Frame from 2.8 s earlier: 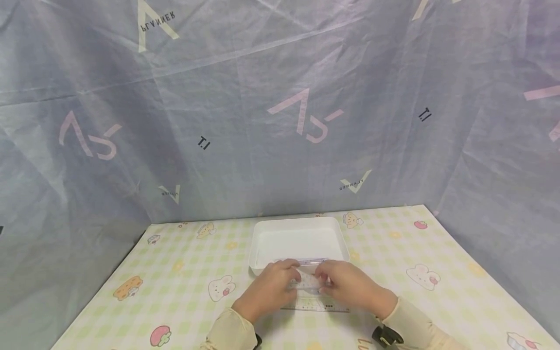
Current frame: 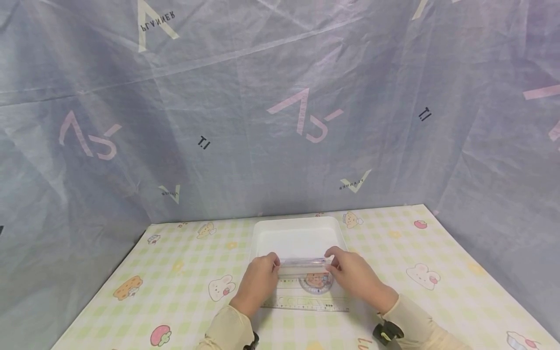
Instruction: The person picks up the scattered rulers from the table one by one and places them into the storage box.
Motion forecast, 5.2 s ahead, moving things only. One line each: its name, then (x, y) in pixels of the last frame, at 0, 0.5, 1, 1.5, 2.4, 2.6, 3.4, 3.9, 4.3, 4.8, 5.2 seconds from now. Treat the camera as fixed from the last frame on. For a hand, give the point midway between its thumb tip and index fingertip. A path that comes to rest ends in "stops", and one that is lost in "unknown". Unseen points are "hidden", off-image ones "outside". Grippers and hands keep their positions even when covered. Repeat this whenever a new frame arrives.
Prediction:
left hand: (280, 267) (282, 269) (285, 270) (291, 269) (303, 294) (302, 300) (297, 309) (296, 308) (295, 310) stops
right hand: (326, 263) (324, 263) (324, 263) (320, 268) (317, 300) (319, 304) (324, 310) (324, 310) (323, 310) (326, 314) (329, 309)

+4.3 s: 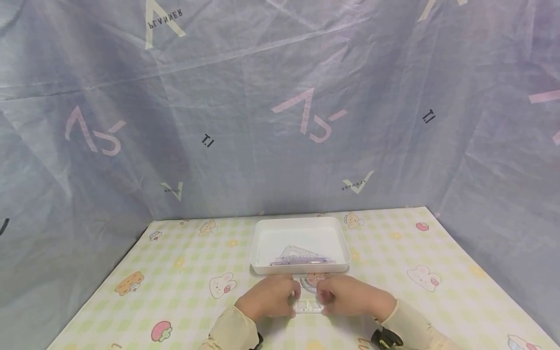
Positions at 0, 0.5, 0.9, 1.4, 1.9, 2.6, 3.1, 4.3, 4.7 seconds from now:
clear straight ruler with cartoon print: (308, 306) (309, 308) (308, 308) (308, 309) (308, 309) (308, 309) (307, 308) (306, 305) (305, 290)
left hand: (296, 309) (297, 312) (295, 314) (295, 313) (293, 315) (290, 316) (288, 316) (283, 307) (282, 290)
right hand: (324, 310) (327, 313) (330, 309) (334, 305) (330, 309) (330, 310) (330, 308) (329, 306) (328, 290)

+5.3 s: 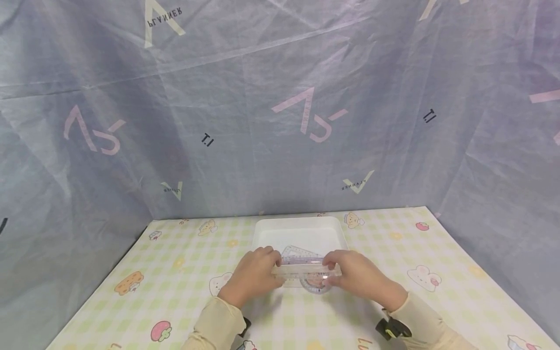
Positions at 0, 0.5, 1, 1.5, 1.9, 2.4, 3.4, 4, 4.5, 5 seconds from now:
clear straight ruler with cartoon print: (304, 272) (303, 266) (303, 261) stops
left hand: (278, 274) (279, 266) (277, 265) (278, 264) (279, 268) (281, 269) (287, 267) (297, 282) (299, 294) (297, 297)
right hand: (325, 274) (327, 267) (330, 262) (337, 260) (337, 260) (336, 261) (328, 260) (315, 284) (318, 294) (319, 296)

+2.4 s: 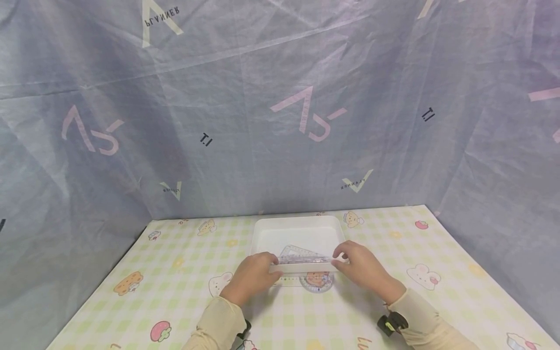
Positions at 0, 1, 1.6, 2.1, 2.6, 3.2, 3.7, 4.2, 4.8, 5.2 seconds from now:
clear semicircular protractor: (317, 283) (317, 283) (317, 283) (317, 283) (315, 284) (315, 286) (317, 292) (318, 298) (316, 300) (315, 304)
clear straight ruler with number scale: (295, 282) (295, 282) (295, 282) (295, 282) (298, 281) (298, 285) (298, 293) (298, 301) stops
left hand: (280, 269) (286, 267) (297, 282) (298, 294) (296, 297) (296, 301) (292, 302) (292, 304) (297, 303) (301, 299)
right hand: (335, 260) (327, 259) (314, 283) (317, 293) (318, 295) (321, 298) (322, 298) (321, 301) (317, 298) (315, 302)

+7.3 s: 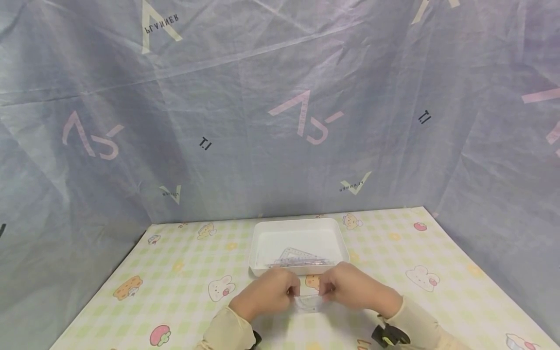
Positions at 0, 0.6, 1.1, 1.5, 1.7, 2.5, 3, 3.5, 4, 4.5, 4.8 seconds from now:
clear semicircular protractor: (310, 302) (304, 272) (300, 261) stops
left hand: (291, 298) (290, 271) (285, 266) (288, 269) (291, 273) (294, 275) (294, 278) (294, 295) (289, 310) stops
right hand: (324, 300) (320, 277) (314, 271) (314, 272) (311, 279) (312, 281) (312, 283) (311, 287) (320, 303) stops

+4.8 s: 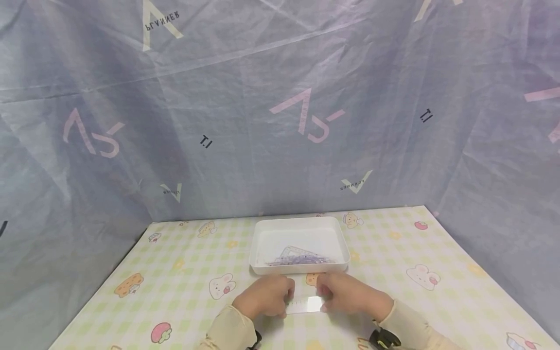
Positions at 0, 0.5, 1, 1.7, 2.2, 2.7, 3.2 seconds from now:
clear straight ruler with number scale: (303, 305) (303, 307) (303, 306) (305, 306) (302, 297) (302, 270) (302, 258)
left hand: (287, 310) (286, 310) (285, 309) (290, 310) (278, 299) (278, 275) (281, 261)
right hand: (321, 305) (321, 305) (321, 306) (322, 312) (324, 296) (325, 273) (326, 261)

